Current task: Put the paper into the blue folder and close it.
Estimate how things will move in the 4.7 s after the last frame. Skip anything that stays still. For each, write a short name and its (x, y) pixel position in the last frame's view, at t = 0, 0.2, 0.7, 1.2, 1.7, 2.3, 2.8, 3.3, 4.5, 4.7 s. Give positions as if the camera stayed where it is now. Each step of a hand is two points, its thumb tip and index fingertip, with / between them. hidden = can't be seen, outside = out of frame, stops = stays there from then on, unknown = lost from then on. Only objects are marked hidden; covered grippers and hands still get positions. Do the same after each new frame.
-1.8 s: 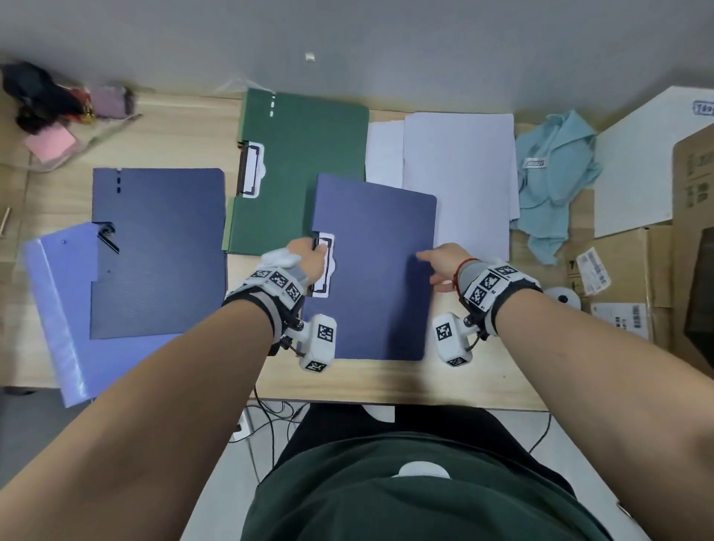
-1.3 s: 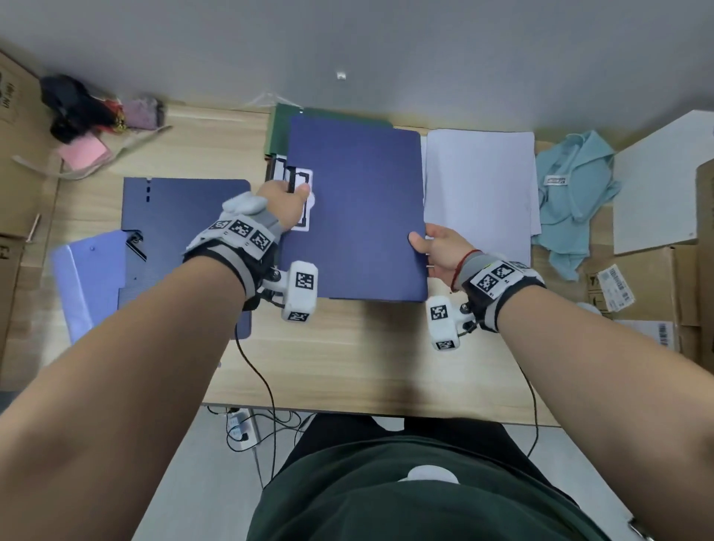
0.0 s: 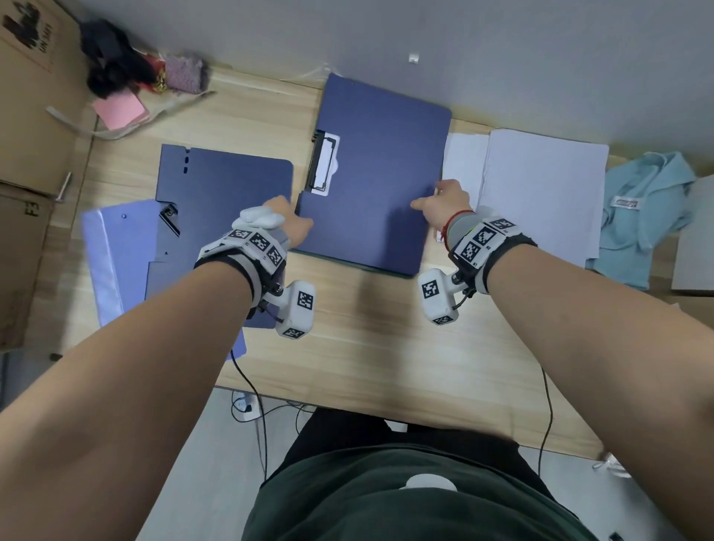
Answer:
dark blue folder: (377, 175) (387, 159) stops
slate blue folder with slots: (218, 212) (218, 212) (205, 251) (176, 215) (399, 237) (455, 297) (450, 294) (418, 319) (416, 299) (416, 299)
left hand: (301, 222)/(287, 220) (258, 236)/(235, 239) (188, 290)/(143, 305) (125, 239)/(136, 268) (347, 219)/(327, 246) (392, 283)/(397, 289) (398, 276)/(383, 291) (362, 207)/(347, 153) (445, 235)/(439, 216) (466, 246)/(466, 224)
right hand: (410, 201)/(430, 187) (350, 207)/(349, 209) (256, 279)/(271, 277) (250, 235)/(265, 217) (459, 264)/(466, 255) (498, 322)/(498, 304) (536, 268)/(519, 308) (383, 257)/(370, 258) (540, 242)/(547, 233) (578, 243)/(592, 237)

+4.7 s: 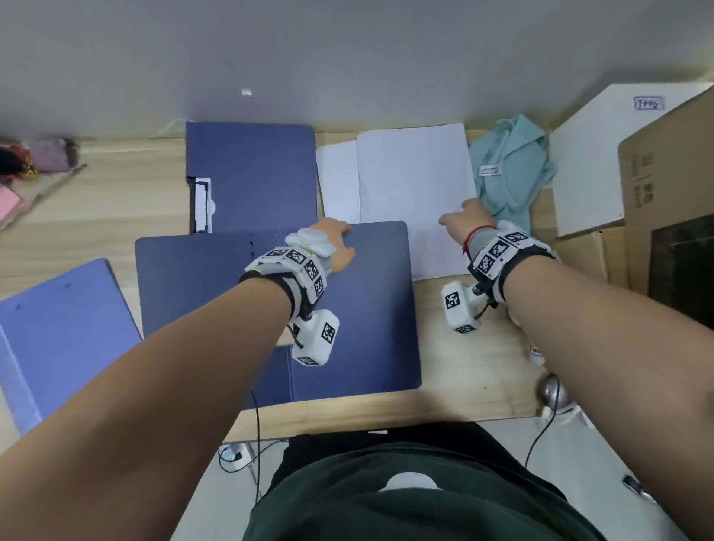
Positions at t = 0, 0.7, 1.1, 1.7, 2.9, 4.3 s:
white paper sheets: (416, 192) (400, 184) (425, 159) (356, 147) (356, 261) (378, 288)
left hand: (349, 250)/(349, 228) (351, 262)/(353, 243) (352, 254)/(347, 230) (304, 203)/(292, 193) (300, 259)/(293, 244) (305, 317)/(305, 315)
right hand: (449, 220)/(465, 210) (422, 217)/(427, 205) (465, 182)/(464, 177) (393, 207)/(397, 190) (392, 268)/(413, 278) (401, 297)/(408, 297)

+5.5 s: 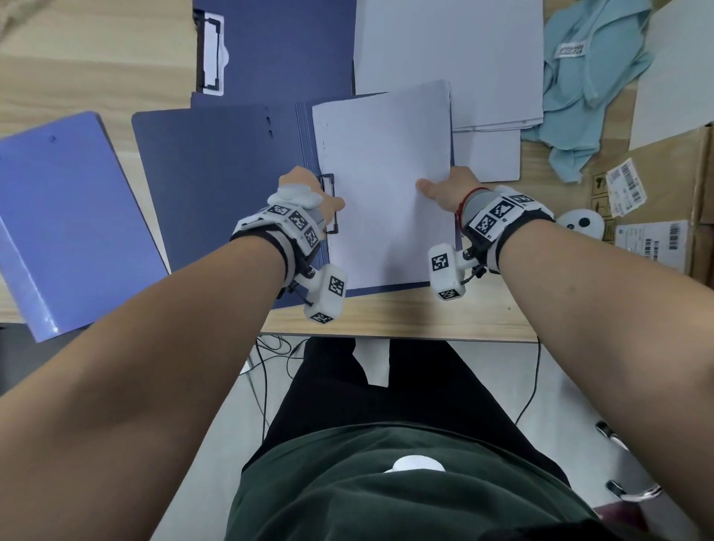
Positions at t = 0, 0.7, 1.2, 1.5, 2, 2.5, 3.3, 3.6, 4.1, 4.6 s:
slate blue folder with slots: (229, 178) (229, 178) (229, 178) (229, 178) (238, 206) (176, 208) (394, 210) (390, 205) (334, 103) (266, 50)
white paper sheets: (386, 187) (382, 198) (382, 199) (380, 200) (374, 211) (374, 211) hidden hidden hidden hidden
left hand: (337, 201)/(318, 198) (333, 203)/(315, 199) (329, 204)/(315, 201) (326, 207)/(314, 202) (217, 177)/(143, 154) (133, 95)/(135, 144) (344, 198)/(308, 205) (343, 188)/(326, 197) (248, 67)/(238, 85) (210, 82)/(190, 96)
right hand: (423, 176)/(454, 171) (438, 189)/(442, 193) (435, 191)/(441, 194) (435, 193)/(445, 193) (325, 175)/(340, 150) (288, 170)/(315, 144) (446, 156)/(442, 155) (433, 171)/(438, 168) (404, 119)/(401, 118) (335, 80)/(330, 69)

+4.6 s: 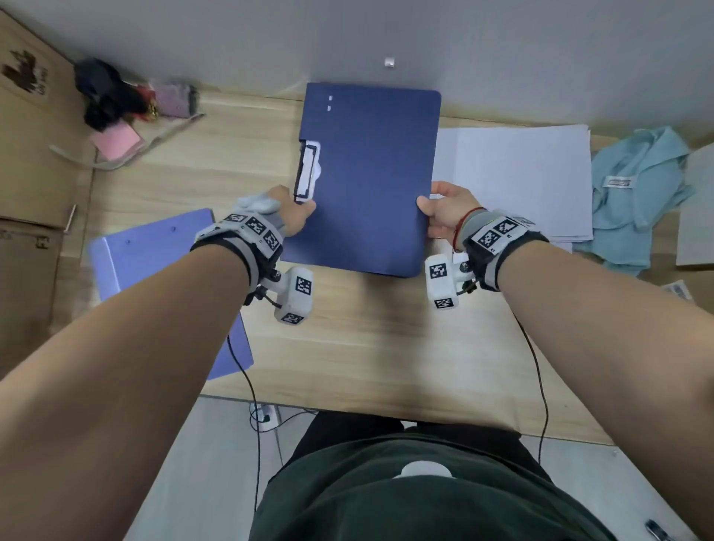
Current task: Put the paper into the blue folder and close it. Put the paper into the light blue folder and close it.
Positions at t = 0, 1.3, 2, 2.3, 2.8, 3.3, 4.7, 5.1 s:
slate blue folder with slots: (366, 181) (383, 181) stops
light blue folder: (151, 254) (151, 254) (187, 290) (207, 301) (212, 298) (316, 249) (520, 376) (430, 360)
left hand: (316, 200)/(292, 204) (273, 206)/(248, 202) (178, 328)/(112, 335) (172, 319)/(141, 363) (146, 310)/(143, 346) (264, 252)/(255, 258) (514, 252)/(466, 279) (368, 248)/(352, 206)
right hand: (418, 203)/(414, 194) (333, 189)/(339, 181) (218, 302)/(231, 293) (229, 302)/(244, 294) (247, 317)/(261, 308) (359, 250)/(379, 249) (562, 274)/(536, 314) (440, 306)/(435, 307)

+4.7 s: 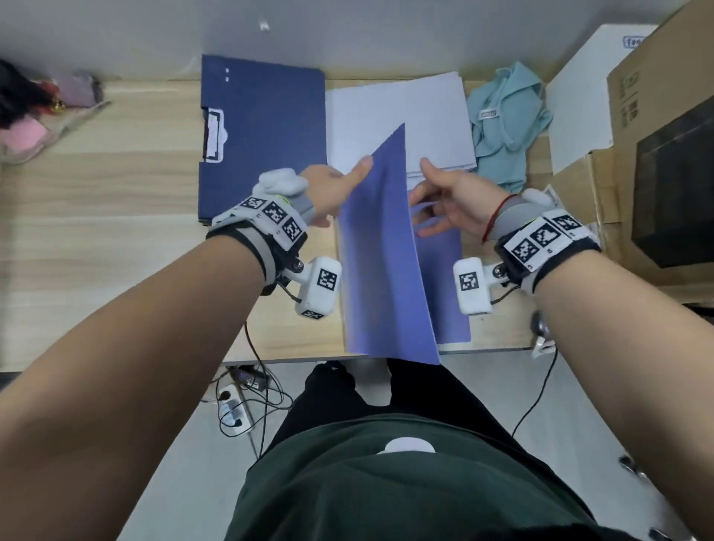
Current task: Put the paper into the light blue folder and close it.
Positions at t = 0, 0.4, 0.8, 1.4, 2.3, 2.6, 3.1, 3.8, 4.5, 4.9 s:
light blue folder: (396, 262) (326, 273) (334, 269) (342, 268) (346, 266) (363, 266) stops
white paper sheets: (402, 117) (402, 117) (402, 117) (402, 117) (402, 117) (402, 117) (402, 117) (399, 122) (367, 71) (385, 139)
left hand: (367, 150)/(347, 193) (253, 176)/(233, 142) (236, 191)/(216, 175) (315, 268)/(331, 221) (306, 271)/(331, 232) (316, 221)/(325, 206) (352, 182)/(341, 182) (368, 136)/(361, 141) (382, 102)/(373, 101) (345, 128)/(343, 124)
right hand: (412, 164)/(402, 206) (334, 227)/(335, 233) (347, 280)/(378, 237) (356, 296)/(383, 227) (358, 240)/(359, 234) (373, 196)/(374, 189) (415, 169)/(410, 156) (416, 176)/(411, 162) (378, 142)/(374, 111) (428, 141)/(448, 114)

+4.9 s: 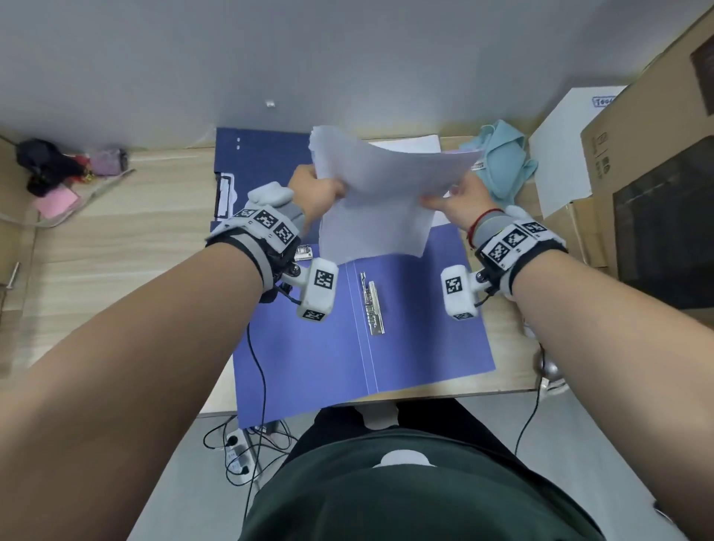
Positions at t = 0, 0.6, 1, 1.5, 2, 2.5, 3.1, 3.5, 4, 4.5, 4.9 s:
white paper sheets: (382, 195) (404, 215) (412, 214) (405, 239) (424, 284) (415, 295) stops
left hand: (342, 194)/(340, 192) (371, 234)/(355, 210) (368, 226)/(359, 223) (370, 237)/(361, 236) (353, 284)/(352, 274) (363, 288)/(353, 272) (362, 280)/(362, 292) (367, 291)/(364, 298) (371, 316)/(367, 307) (379, 325)/(361, 314) (381, 329)/(362, 314)
right hand: (419, 200)/(436, 175) (437, 223)/(442, 204) (448, 222)/(452, 209) (433, 235)/(449, 237) (458, 275)/(474, 271) (443, 283)/(467, 276) (440, 284)/(464, 278) (441, 286)/(464, 281) (440, 286)/(465, 280) (442, 288)/(460, 285) (443, 289)/(460, 287)

